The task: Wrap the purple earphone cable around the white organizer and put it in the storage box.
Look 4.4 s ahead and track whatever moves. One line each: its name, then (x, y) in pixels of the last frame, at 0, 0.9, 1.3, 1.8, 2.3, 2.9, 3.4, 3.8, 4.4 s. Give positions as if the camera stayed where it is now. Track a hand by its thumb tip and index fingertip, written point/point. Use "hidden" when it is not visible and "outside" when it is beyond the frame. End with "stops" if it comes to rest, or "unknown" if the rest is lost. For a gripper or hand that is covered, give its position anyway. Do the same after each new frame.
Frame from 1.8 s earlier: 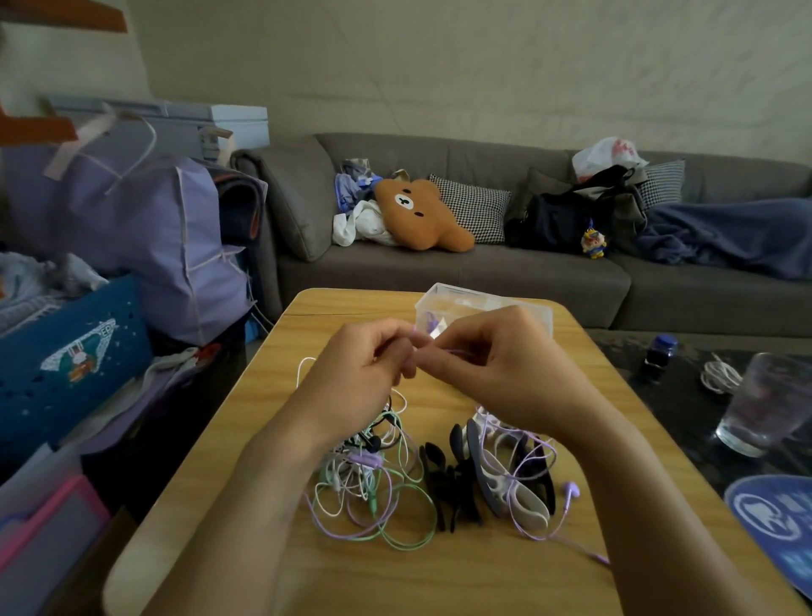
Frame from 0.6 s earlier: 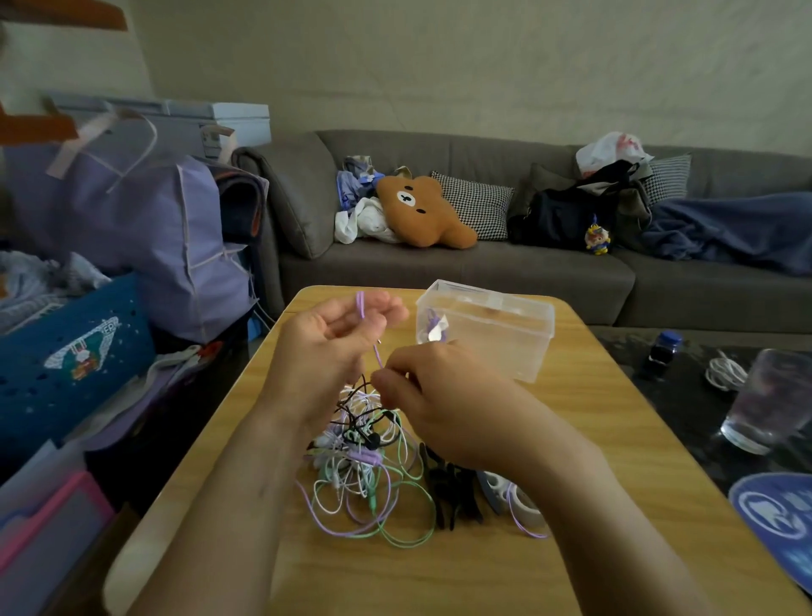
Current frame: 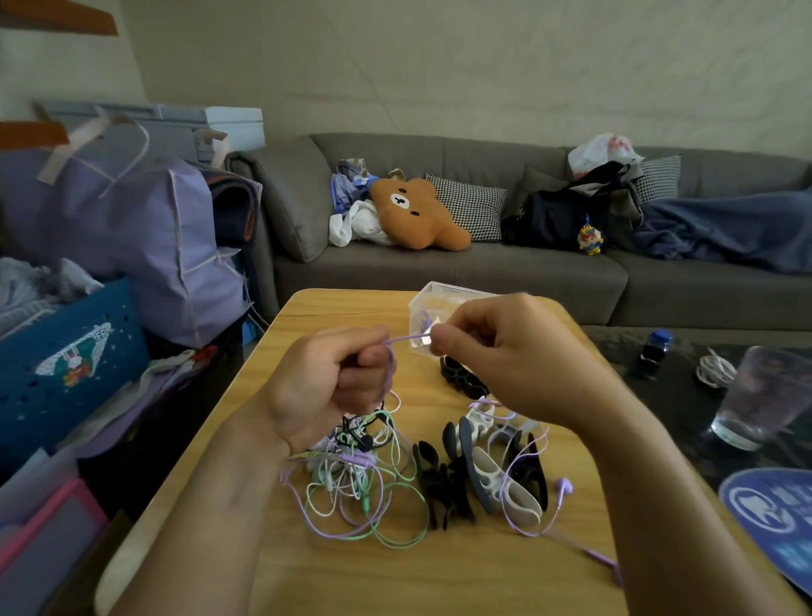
purple earphone cable: (396, 345) (432, 340) (345, 307) (372, 307) (374, 319) (298, 338) (397, 358) (339, 295) (419, 345)
left hand: (386, 328)/(367, 364) (406, 336)/(403, 389) (311, 286)/(330, 277) (416, 315)/(403, 295) (348, 294)/(339, 341) (270, 324)/(262, 344) (396, 327)/(382, 376) (310, 279)/(349, 264) (411, 337)/(421, 384)
right hand: (431, 325)/(435, 351) (414, 346)/(427, 351) (448, 327)/(455, 359) (428, 365)/(412, 366) (547, 300)/(539, 301) (608, 304)/(615, 308) (402, 367)/(390, 348) (401, 370)/(394, 395) (431, 327)/(427, 354)

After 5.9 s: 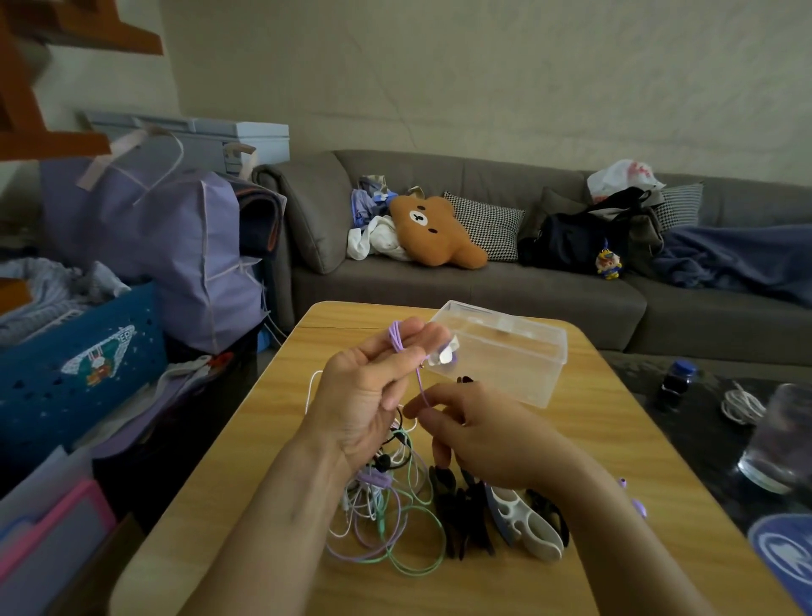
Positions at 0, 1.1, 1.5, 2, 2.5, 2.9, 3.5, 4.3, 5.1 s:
purple earphone cable: (398, 339) (345, 322) (425, 357) (426, 405) (385, 349) (383, 335) (391, 364) (387, 387) (454, 381)
left hand: (423, 362)/(428, 335) (333, 308)/(341, 287) (445, 387)/(452, 371) (461, 408)/(421, 431) (375, 307)/(407, 329) (403, 347)/(410, 359) (390, 341)/(395, 391) (356, 355)/(364, 376) (451, 371)/(458, 382)
right hand: (418, 403)/(405, 415) (442, 405)/(443, 436) (494, 324)/(477, 347) (532, 326)/(529, 332) (442, 383)/(432, 409) (411, 407)/(394, 418) (411, 365)/(389, 373) (366, 383)/(374, 389) (461, 361)/(456, 395)

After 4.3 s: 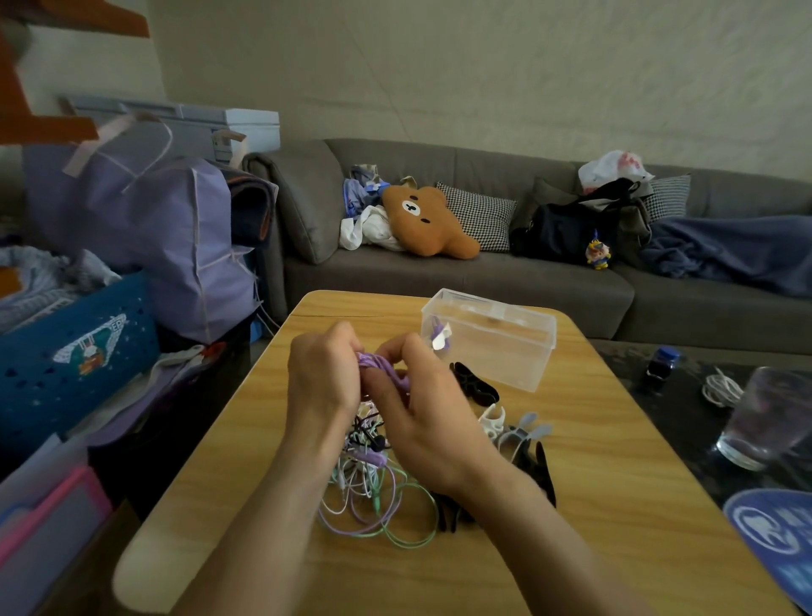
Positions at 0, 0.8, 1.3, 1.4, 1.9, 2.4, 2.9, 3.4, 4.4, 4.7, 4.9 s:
purple earphone cable: (382, 370) (447, 364) (547, 349) (543, 345) (502, 336) (483, 338) (450, 396) (440, 387) (454, 364) (444, 367) (445, 360)
dark gray cable organizer clip: (481, 474) (481, 474) (495, 481) (498, 466) (474, 384) (447, 364) (430, 364) (423, 371) (447, 409) (439, 412) (445, 402)
left hand: (352, 339)/(360, 359) (445, 354)/(451, 365) (497, 443)/(459, 452) (496, 422)/(477, 422) (454, 346)/(476, 352) (438, 335)/(451, 341) (425, 350)/(449, 359) (420, 360)/(445, 370) (469, 371)/(457, 352) (451, 366)/(453, 378) (458, 358)/(458, 376)
right hand: (362, 365)/(369, 371) (454, 344)/(449, 377) (557, 333)/(541, 354) (554, 329)/(536, 348) (500, 336)/(497, 341) (483, 334)/(477, 343) (454, 375)/(434, 376) (445, 369)/(433, 375) (456, 360)/(444, 370) (452, 358)/(441, 365) (454, 351)/(447, 364)

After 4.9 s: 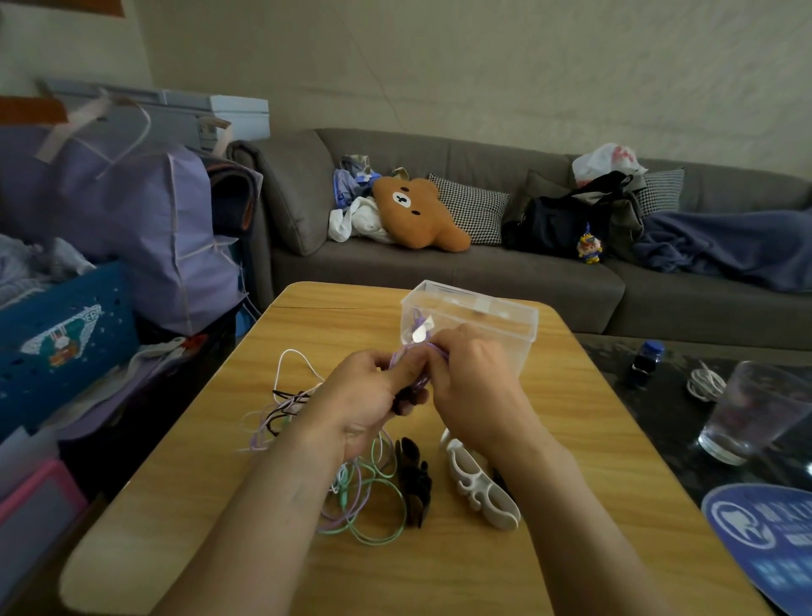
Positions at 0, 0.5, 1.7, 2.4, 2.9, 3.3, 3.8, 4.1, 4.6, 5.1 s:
purple earphone cable: (416, 352) (413, 350) (424, 367) (409, 356) (401, 368) (407, 373) (406, 363) (397, 353) (357, 332) (357, 333)
dark gray cable organizer clip: (406, 395) (388, 371) (396, 385) (396, 365) (399, 356) (402, 372) (394, 364) (389, 341) (352, 327) (349, 322)
left hand: (428, 350)/(430, 369) (418, 327)/(402, 336) (420, 344)/(407, 372) (391, 328)/(408, 351) (392, 326)/(401, 348) (399, 337)/(393, 367) (386, 331)/(394, 337) (366, 317)/(382, 325) (350, 295)/(352, 316) (352, 295)/(353, 318)
right hand: (424, 343)/(419, 357) (413, 333)/(404, 349) (425, 345)/(412, 357) (422, 330)/(413, 333) (403, 348)/(406, 334) (420, 350)/(424, 347) (426, 320)/(400, 353) (415, 325)/(388, 344) (374, 346)/(373, 336) (365, 355)/(365, 336)

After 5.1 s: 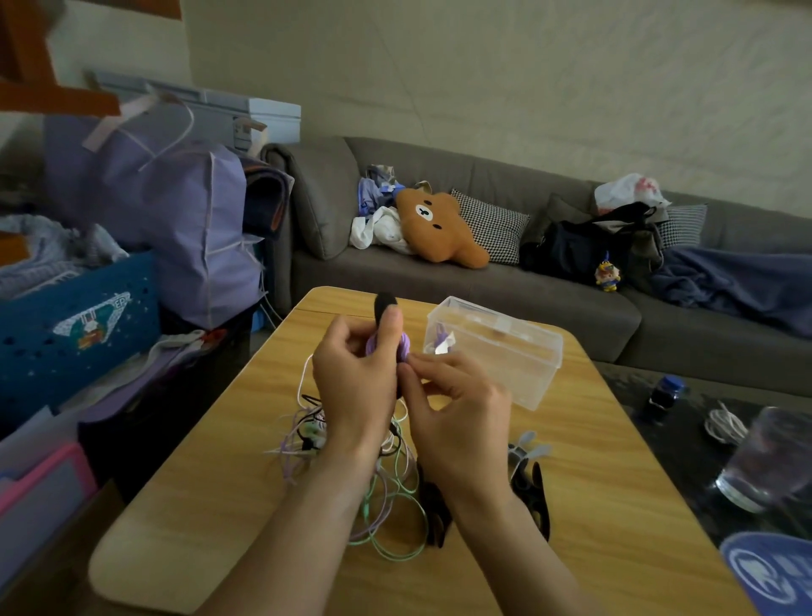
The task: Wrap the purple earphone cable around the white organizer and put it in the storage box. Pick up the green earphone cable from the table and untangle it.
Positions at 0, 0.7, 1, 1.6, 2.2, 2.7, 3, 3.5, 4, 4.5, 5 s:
purple earphone cable: (393, 345) (398, 356) (418, 350) (414, 353) (487, 324) (466, 338) (445, 344) stops
dark gray cable organizer clip: (387, 334) (383, 350) (402, 348) (403, 349) (477, 319) (472, 338) (452, 349) stops
green earphone cable: (396, 521) (396, 521) (396, 521) (396, 521) (396, 521) (396, 521) (396, 521) (396, 521) (382, 394) (431, 346) (428, 349)
tangled bunch of earphones: (374, 464) (374, 464) (374, 464) (374, 464) (374, 464) (374, 464) (374, 464) (351, 449) (352, 390) (325, 377) (337, 365)
left hand: (393, 309)/(390, 331) (369, 329)/(399, 336) (384, 331)/(413, 342) (394, 342)/(407, 343) (385, 340)/(400, 349) (362, 353)/(357, 377) (356, 354)/(351, 376) (374, 384)/(359, 384) (348, 341)/(344, 357) (323, 341)/(310, 339) (429, 383)/(429, 345)
right hand: (401, 369)/(402, 350) (392, 373)/(405, 360) (432, 356)/(431, 349) (437, 355)/(444, 348) (507, 317)/(512, 320) (471, 340)/(496, 337) (450, 346)/(452, 319) (446, 295)/(442, 306) (373, 432)/(390, 370) (490, 323)/(474, 331) (471, 322)/(449, 325)

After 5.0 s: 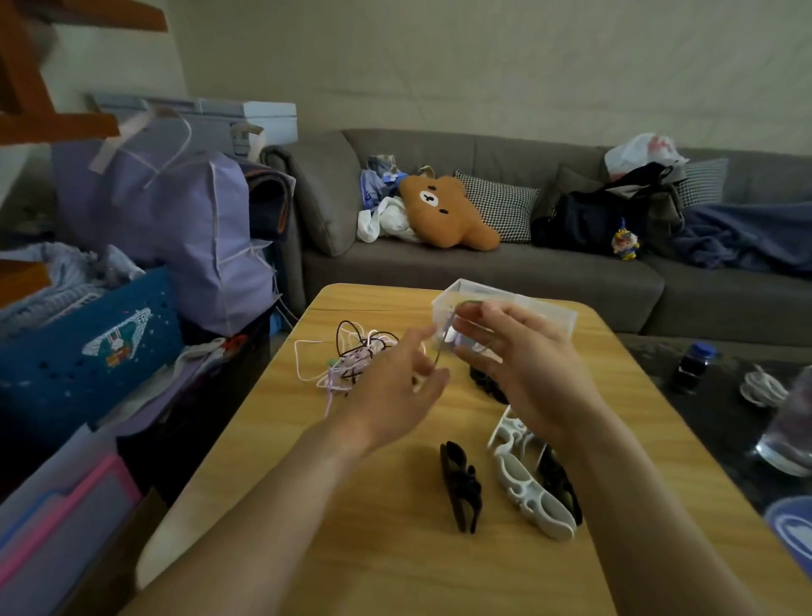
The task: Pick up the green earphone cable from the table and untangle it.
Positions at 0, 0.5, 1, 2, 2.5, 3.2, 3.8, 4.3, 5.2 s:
green earphone cable: (443, 338) (561, 343) (476, 414) (522, 362) (469, 395) (511, 340) (521, 335) (545, 324) (543, 333)
tangled bunch of earphones: (353, 362) (364, 382) (364, 378) (359, 372) (393, 395) (421, 397) (420, 400) (409, 389) (416, 433)
left hand: (447, 373)/(443, 333) (353, 371)/(363, 369) (399, 393)/(422, 349) (409, 387)/(397, 393) (415, 366)/(414, 369) (437, 381)/(445, 346) (423, 374)/(411, 373) (376, 353)/(368, 356) (442, 370)/(443, 386)
right hand: (484, 307)/(461, 313) (647, 284)/(647, 285) (482, 374)/(491, 375) (569, 285)/(572, 293) (410, 384)/(425, 397) (541, 285)/(516, 311) (562, 288)/(530, 307) (610, 292)/(577, 301) (596, 284)/(562, 302)

